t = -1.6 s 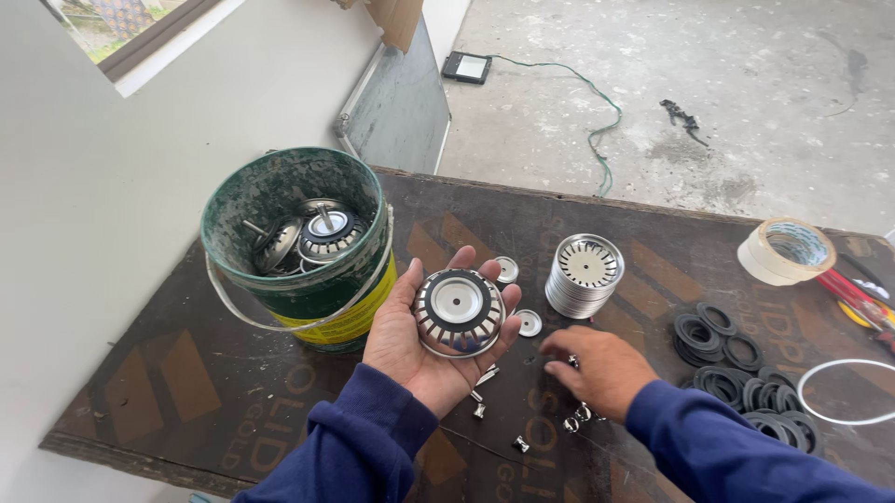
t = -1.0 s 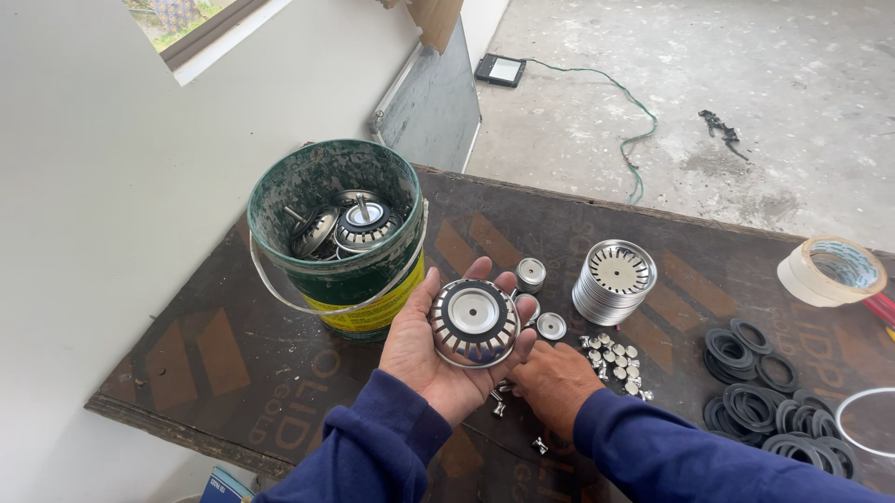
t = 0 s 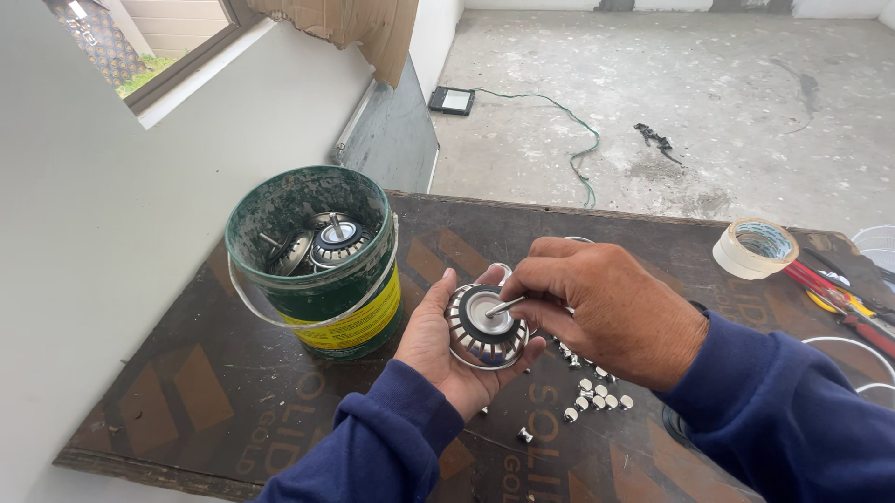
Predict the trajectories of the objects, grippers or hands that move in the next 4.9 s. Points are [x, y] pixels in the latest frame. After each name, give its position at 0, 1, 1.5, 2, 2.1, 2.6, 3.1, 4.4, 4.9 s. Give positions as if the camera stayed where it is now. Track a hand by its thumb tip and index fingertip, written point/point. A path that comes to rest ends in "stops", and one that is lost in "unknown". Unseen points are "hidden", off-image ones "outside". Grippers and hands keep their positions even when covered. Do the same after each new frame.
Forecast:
steel sink strainer with black gasket: [487, 326] [613, 320] [609, 296] [541, 297] [524, 295] [504, 283] [529, 274] [547, 289] [548, 289]
short threaded metal pin: [503, 306] [607, 323] [601, 297] [530, 300] [514, 299] [495, 289] [517, 279] hidden hidden
small chrome knob: hidden hidden hidden hidden hidden hidden [546, 258] hidden [537, 293]
left hand: [446, 278]/[501, 275] [585, 271]/[577, 223] [579, 300]/[597, 310] [507, 309]/[529, 312] [494, 308]/[515, 309] [472, 301]/[494, 307] [495, 287]/[510, 297] [515, 296]/[526, 304] [510, 295]/[523, 304]
right hand: [514, 315]/[502, 292] [604, 355]/[599, 327] [609, 324]/[600, 305] [602, 334]/[592, 310] [600, 356]/[595, 339] [585, 391]/[573, 377] [567, 266]/[549, 241] [543, 286]/[567, 282] [552, 296]/[561, 283]

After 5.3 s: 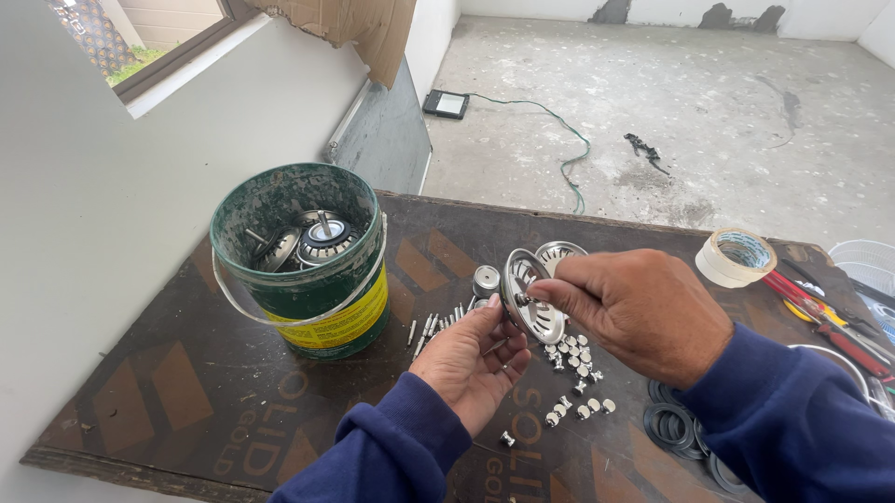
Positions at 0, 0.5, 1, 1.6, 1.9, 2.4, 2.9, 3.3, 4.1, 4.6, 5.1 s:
steel sink strainer with black gasket: [531, 296] [531, 303] [524, 303] [536, 306] [539, 316] [568, 331] [323, 192] [333, 194] stops
slotted steel strainer basket: [561, 256] [561, 256] [561, 256] [561, 256] [561, 256] [561, 256] [561, 256] [561, 256] [570, 239] [508, 283] [453, 334]
left hand: [492, 302]/[506, 311] [492, 302]/[503, 314] [488, 306]/[501, 313] [510, 303]/[495, 340] [513, 306]/[512, 337] [549, 312]/[528, 320] [287, 148]/[278, 194] [242, 166]/[251, 200] [404, 210]/[393, 190] [449, 286]/[494, 297] [412, 331]/[449, 330]
right hand: [542, 307]/[561, 300] [529, 304]/[540, 291] [520, 307]/[519, 268] [552, 324]/[533, 293] [544, 326]/[547, 312] [560, 321]/[572, 337] [543, 334]/[547, 361] [558, 340]/[562, 368] [578, 293]/[579, 281] [507, 338]/[504, 318] [549, 348]/[547, 343]

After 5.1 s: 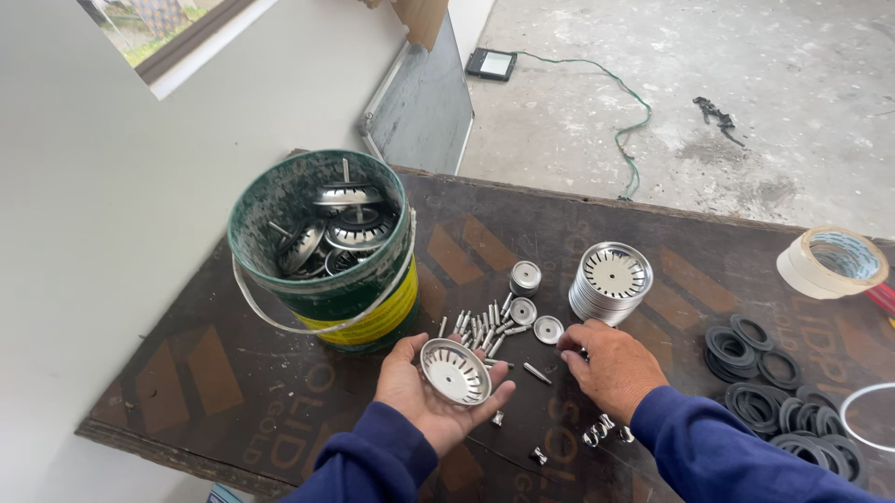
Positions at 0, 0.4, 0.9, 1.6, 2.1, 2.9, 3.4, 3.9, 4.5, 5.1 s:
slotted steel strainer basket: [454, 372] [449, 396] [498, 377] [490, 389] [528, 395] [530, 375] [517, 373] [442, 335] [488, 220] [515, 204]
black rubber gasket ring: hidden hidden hidden [712, 353] [577, 341] [532, 340] [518, 340] [450, 334] [487, 263] [506, 255]
small round steel washer: [548, 330] [548, 330] [548, 330] [548, 330] [548, 330] [548, 330] [548, 330] [548, 330] [528, 316] [545, 323]
left hand: [421, 339]/[460, 338] [434, 339]/[457, 358] [469, 347]/[484, 356] [448, 309]/[494, 333] [451, 321]/[537, 339] [454, 290]/[536, 293] [450, 290]/[534, 299] [382, 291]/[451, 296] [432, 232]/[490, 232] [459, 224]/[510, 225]
right hand: [568, 357]/[567, 350] [518, 364]/[523, 342] [618, 332]/[633, 327] [694, 346]/[702, 344] [591, 344]/[599, 330] [540, 379]/[560, 273] [534, 370]/[545, 284] [531, 339]/[529, 314] [531, 334]/[532, 323] [537, 336]/[544, 325]

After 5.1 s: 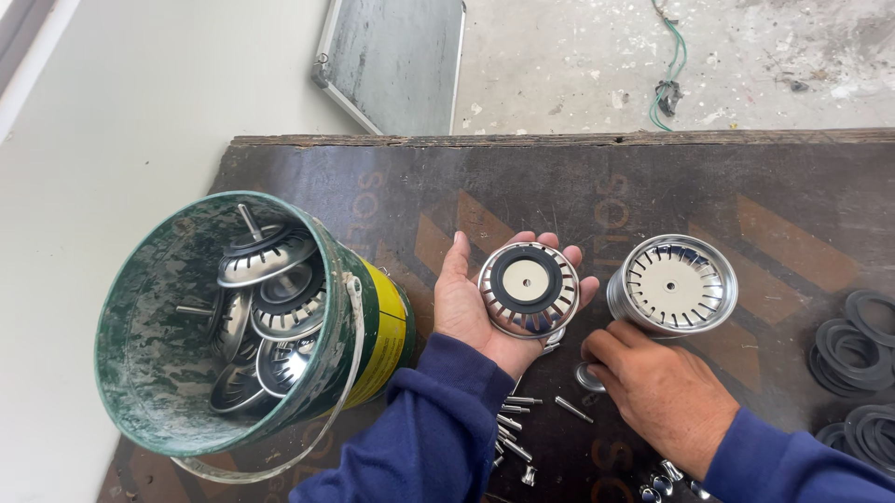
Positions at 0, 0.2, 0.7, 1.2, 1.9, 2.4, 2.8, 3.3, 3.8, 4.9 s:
slotted steel strainer basket: [529, 288] [524, 290] [517, 338] [596, 456] [588, 452] [587, 451] [570, 449] [455, 444] [500, 427] [536, 436]
black rubber gasket ring: [526, 278] [522, 280] [515, 324] [599, 433] [590, 500] [589, 488] [570, 432] [450, 429] [496, 411] [564, 437]
small round steel washer: [590, 376] [593, 400] [660, 383] outside outside [591, 498] [570, 437] [448, 433] [496, 416] [572, 446]
short threaded metal pin: [573, 409] [573, 409] [573, 409] hidden hidden hidden hidden [549, 400] [599, 380] [587, 472]
left hand: [455, 241]/[527, 237] [449, 242]/[522, 238] [437, 278]/[517, 278] [525, 362]/[633, 368] [507, 368]/[615, 377] [503, 364]/[592, 376] [492, 366]/[571, 366] [376, 383]/[434, 374] [432, 362]/[490, 361] [488, 369]/[544, 348]
right hand: [579, 376]/[586, 355] [594, 400]/[596, 379] [664, 369]/[666, 355] [626, 487]/[617, 455] outside/[579, 458] outside/[581, 462] outside/[596, 431] [557, 418]/[565, 401] [643, 423]/[621, 391] outside/[619, 473]

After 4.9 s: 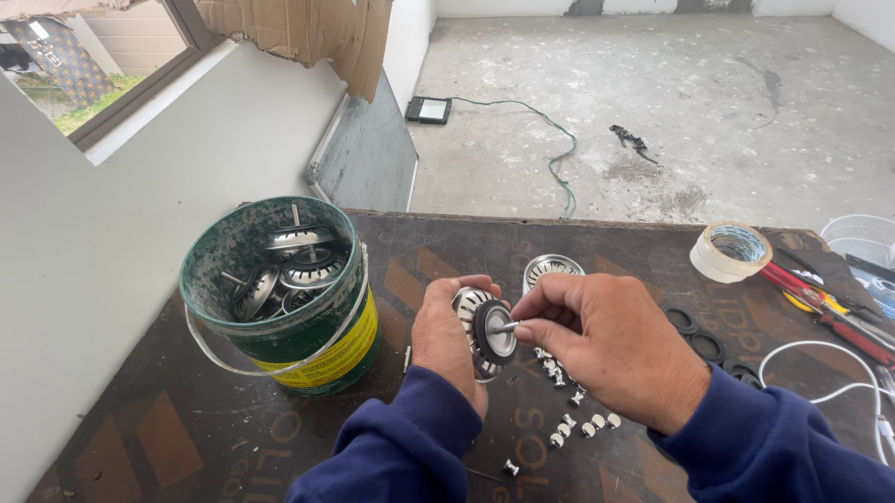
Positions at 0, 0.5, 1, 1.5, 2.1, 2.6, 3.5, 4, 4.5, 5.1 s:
slotted steel strainer basket: [478, 333] [490, 331] [553, 285] [572, 255] [485, 289] [499, 296] [536, 306] [527, 307] [533, 311] [534, 312]
short threaded metal pin: [506, 327] [511, 329] [538, 299] [566, 266] [475, 301] [488, 305] hidden hidden hidden hidden
left hand: [451, 283]/[483, 278] [460, 284]/[494, 281] [574, 279]/[552, 261] [539, 297]/[570, 305] [454, 314]/[473, 316] [464, 314]/[485, 314] [495, 311]/[511, 331] [485, 314]/[499, 346] stops
right hand: [515, 331]/[523, 324] [512, 321]/[529, 329] [548, 348]/[532, 334] [576, 296]/[561, 278] [601, 366]/[591, 349] [586, 381]/[597, 374] [543, 327]/[520, 295] [530, 338]/[509, 310] [544, 333]/[517, 292] [539, 313]/[529, 289]

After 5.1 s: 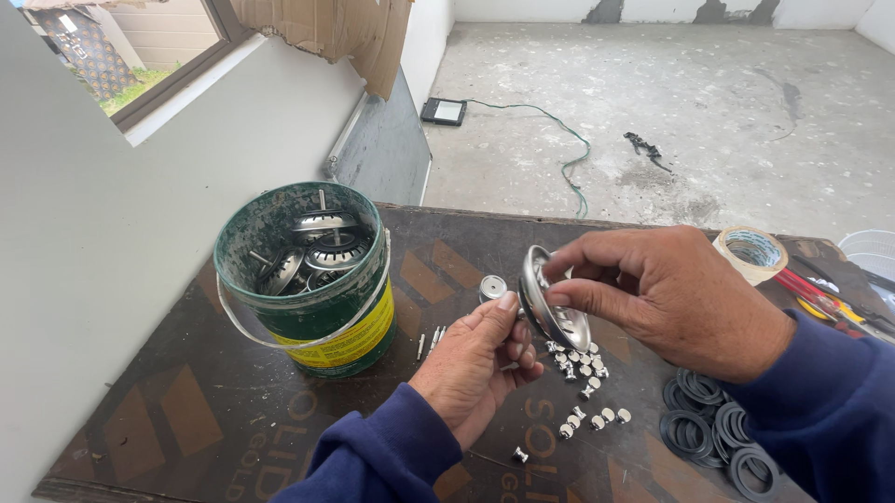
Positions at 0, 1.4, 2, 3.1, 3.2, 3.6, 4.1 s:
slotted steel strainer basket: [552, 299] [564, 287] [569, 280] [562, 299] [561, 297] [554, 304] [562, 313]
small chrome knob: [548, 289] hidden [564, 281] [562, 293] [561, 295] [553, 305] hidden
left hand: [508, 294]/[517, 332] [523, 287]/[526, 331] [522, 282]/[525, 329] [516, 293]/[518, 336] [514, 294]/[516, 337] [515, 300]/[515, 340] [529, 327]/[543, 357]
right hand: [559, 297]/[548, 275] [565, 291]/[554, 271] [581, 289]/[553, 269] [575, 295]/[589, 308] [568, 305]/[566, 274] [548, 315]/[548, 288] [579, 323]/[557, 298]

